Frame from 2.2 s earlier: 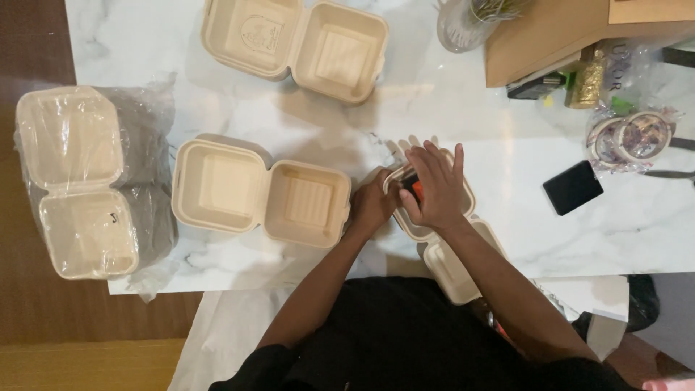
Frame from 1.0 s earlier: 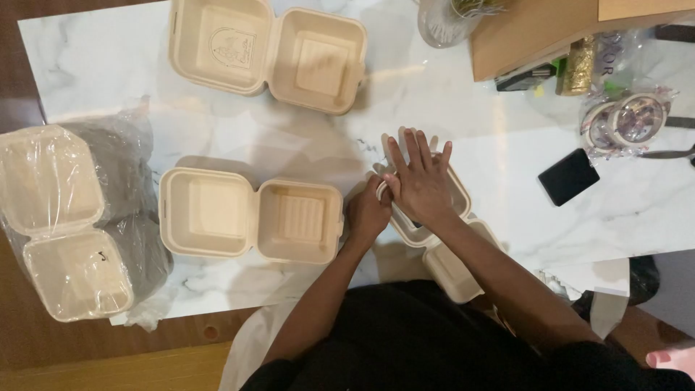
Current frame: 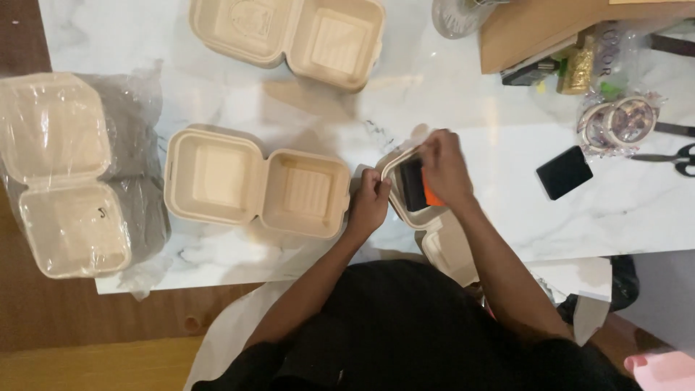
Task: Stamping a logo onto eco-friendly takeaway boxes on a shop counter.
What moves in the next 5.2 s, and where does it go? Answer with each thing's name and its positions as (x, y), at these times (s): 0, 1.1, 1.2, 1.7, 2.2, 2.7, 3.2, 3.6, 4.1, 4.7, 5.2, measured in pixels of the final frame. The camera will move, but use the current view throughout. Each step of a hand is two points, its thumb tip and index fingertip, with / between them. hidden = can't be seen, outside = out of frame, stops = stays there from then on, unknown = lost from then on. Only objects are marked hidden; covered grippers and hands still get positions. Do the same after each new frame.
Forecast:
orange and black stamp: (421, 186) (523, 200) (517, 201) (508, 198) (505, 196) (507, 196) (510, 197) (511, 197) (512, 195) (509, 192) (425, 231)
beige clamshell takeaway box: (434, 215) (291, 13) (297, 25) stops
beige clamshell takeaway box: (261, 186) (261, 186) (261, 186) (252, 190) (250, 191) (254, 194) (263, 197) (277, 206) (246, 196) (275, 209) (273, 213)
left hand: (387, 179)/(381, 182) (183, 10)/(174, 1) (170, 17)/(151, 11) (153, 139)/(159, 139) (152, 146)/(151, 148) (153, 151)/(148, 151) (155, 155)/(152, 158) (195, 160)/(176, 156) (85, 159)/(64, 144) (167, 158)/(184, 145) (112, 168)/(151, 129)
right hand: (424, 151)/(432, 144) (545, 201)/(537, 193) (543, 200)/(536, 194) (536, 197)/(527, 191) (533, 197)/(524, 188) (534, 199)/(525, 186) (537, 200)/(527, 185) (537, 198)/(528, 185) (539, 197)/(530, 184) (537, 192)/(529, 181) (437, 217)/(404, 183)

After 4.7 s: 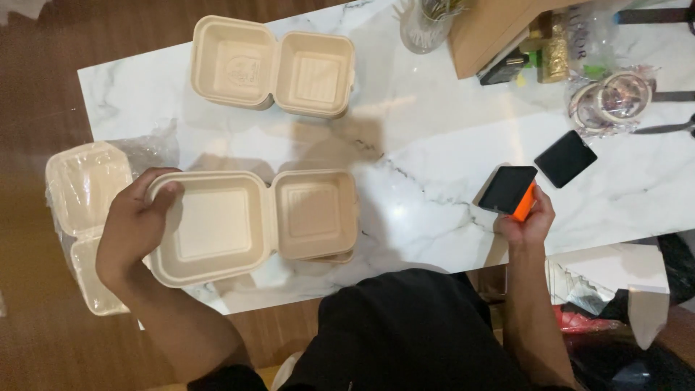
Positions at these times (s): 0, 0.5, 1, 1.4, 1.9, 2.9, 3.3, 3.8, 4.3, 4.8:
orange and black stamp: (510, 192) (418, 235) stops
beige clamshell takeaway box: (261, 220) (264, 224) (271, 238) (269, 238) (268, 216) (265, 218) (264, 217) (265, 221) (269, 225) (275, 229)
left hand: (176, 189)/(189, 177) (134, 200)/(167, 169) (151, 274)/(181, 235) (194, 315)/(192, 269) (268, 244)/(224, 244) (163, 226)/(152, 229) (161, 206)/(155, 206) (162, 211)/(164, 212) (177, 216)/(182, 219) (217, 261)/(192, 221)
right hand: (538, 189)/(529, 179) (425, 221)/(393, 194) (434, 211)/(398, 185) (435, 210)/(402, 184) (430, 211)/(401, 186) (434, 213)/(409, 189) stops

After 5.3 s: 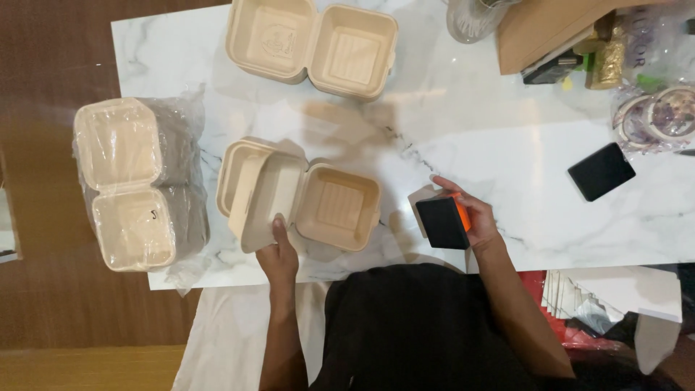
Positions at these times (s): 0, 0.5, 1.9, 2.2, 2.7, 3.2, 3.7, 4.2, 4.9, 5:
orange and black stamp: (443, 222) (443, 218) (444, 164) (441, 166) (441, 168) (446, 176) (446, 176) (433, 167) hidden hidden
beige clamshell takeaway box: (299, 202) (297, 202) (470, 200) (467, 202) (470, 202) (479, 203) (477, 203) (480, 203) (484, 211) (487, 211)
left hand: (282, 219)/(268, 211) (251, 225)/(266, 218) (421, 171)/(406, 147) (422, 162)/(414, 144) (421, 169)/(412, 156) (425, 189)/(412, 152) (426, 190)/(411, 151) (416, 177)/(417, 171) stops
right hand: (458, 197)/(434, 174) (459, 195)/(436, 173) (440, 172)/(452, 143) (438, 172)/(449, 145) (439, 157)/(448, 139) (531, 104)/(510, 94) (492, 122)/(488, 109) (412, 168)/(420, 127) (400, 187)/(398, 136) (401, 180)/(397, 135)

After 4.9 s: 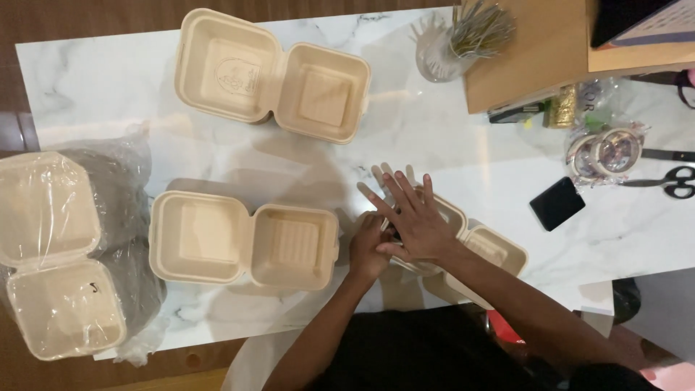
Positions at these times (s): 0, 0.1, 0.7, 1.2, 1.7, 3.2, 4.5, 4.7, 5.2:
orange and black stamp: hidden hidden hidden hidden (468, 238) (462, 232) (459, 233) (459, 233) (513, 217)
beige clamshell takeaway box: (451, 247) (454, 246) (454, 244) (459, 245) (431, 245) (278, 100) stops
beige clamshell takeaway box: (248, 242) (248, 242) (248, 242) (248, 242) (248, 242) (235, 240) (212, 232) (212, 234) (370, 217)
left hand: (391, 230)/(390, 220) (394, 231)/(390, 218) (386, 235)/(385, 223) (385, 236)/(388, 224) (353, 223)/(354, 208) (144, 213)/(134, 219) (148, 198)/(125, 172) (133, 244)/(103, 202) (251, 228)/(218, 204)
right hand: (376, 247)/(371, 194) (377, 241)/(370, 193) (380, 222)/(368, 188) (395, 229)/(381, 189) (486, 225)/(478, 191) (490, 221)/(474, 204) (487, 220)/(469, 205) (489, 220)/(471, 206) (530, 212)/(514, 205)

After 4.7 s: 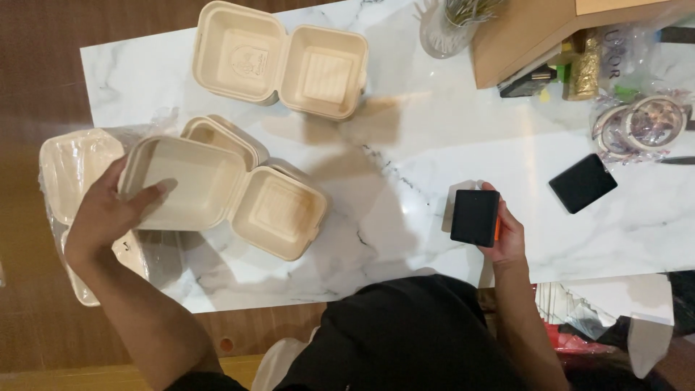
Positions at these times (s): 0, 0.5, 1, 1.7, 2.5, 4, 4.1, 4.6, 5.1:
orange and black stamp: (476, 217) (531, 202) (549, 190) (418, 191) (405, 184) hidden hidden hidden (405, 185)
beige clamshell takeaway box: (232, 197) (371, 187) (470, 219) (459, 218) (460, 225) (455, 226) (455, 225) (456, 223) (448, 220)
left hand: (160, 188)/(141, 154) (255, 180)/(230, 159) (402, 189)/(396, 174) (388, 186)/(390, 175) (396, 189)/(397, 178) (392, 193)/(393, 176) (393, 192)/(394, 175) (393, 195)/(399, 182) (392, 207)/(379, 205)
right hand: (502, 200)/(485, 186) (547, 192)/(530, 185) (571, 198)/(578, 158) (415, 205)/(419, 173) (389, 176)/(401, 137) (402, 193)/(373, 156) (401, 187)/(370, 156) (410, 194)/(386, 146) (409, 191)/(398, 138)

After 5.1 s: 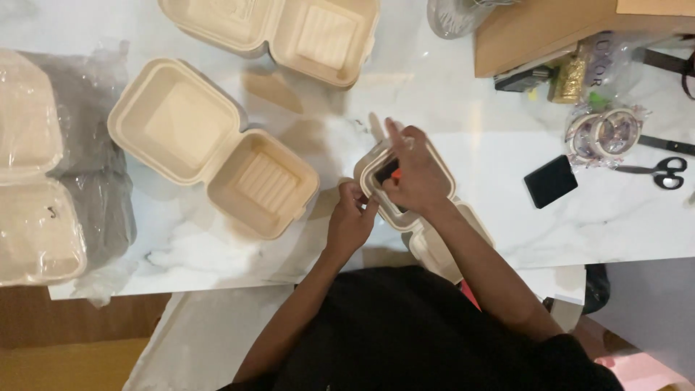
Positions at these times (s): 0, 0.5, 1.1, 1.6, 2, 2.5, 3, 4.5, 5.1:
orange and black stamp: (392, 176) (553, 218) (521, 226) (519, 219) (515, 212) (515, 211) (513, 210) (507, 215) (514, 214)
beige clamshell takeaway box: (427, 213) (429, 213) outside outside outside stops
beige clamshell takeaway box: (218, 153) (218, 153) (218, 153) (218, 153) (216, 142) (214, 143) (210, 143) (193, 154) (406, 184)
left hand: (376, 198)/(360, 194) (386, 206)/(372, 218) outside/(230, 28) outside/(199, 34) (128, 52)/(117, 33) (126, 45)/(125, 44) (122, 40)/(118, 44) (168, 179)/(148, 166) (382, 188)/(372, 185)
right hand: (394, 182)/(390, 124) (570, 212)/(563, 197) (543, 226)/(534, 220) (542, 225)/(530, 210) (539, 221)/(529, 207) (540, 220)/(529, 206) (539, 219)/(528, 205) (532, 225)/(522, 213) (538, 222)/(527, 210)

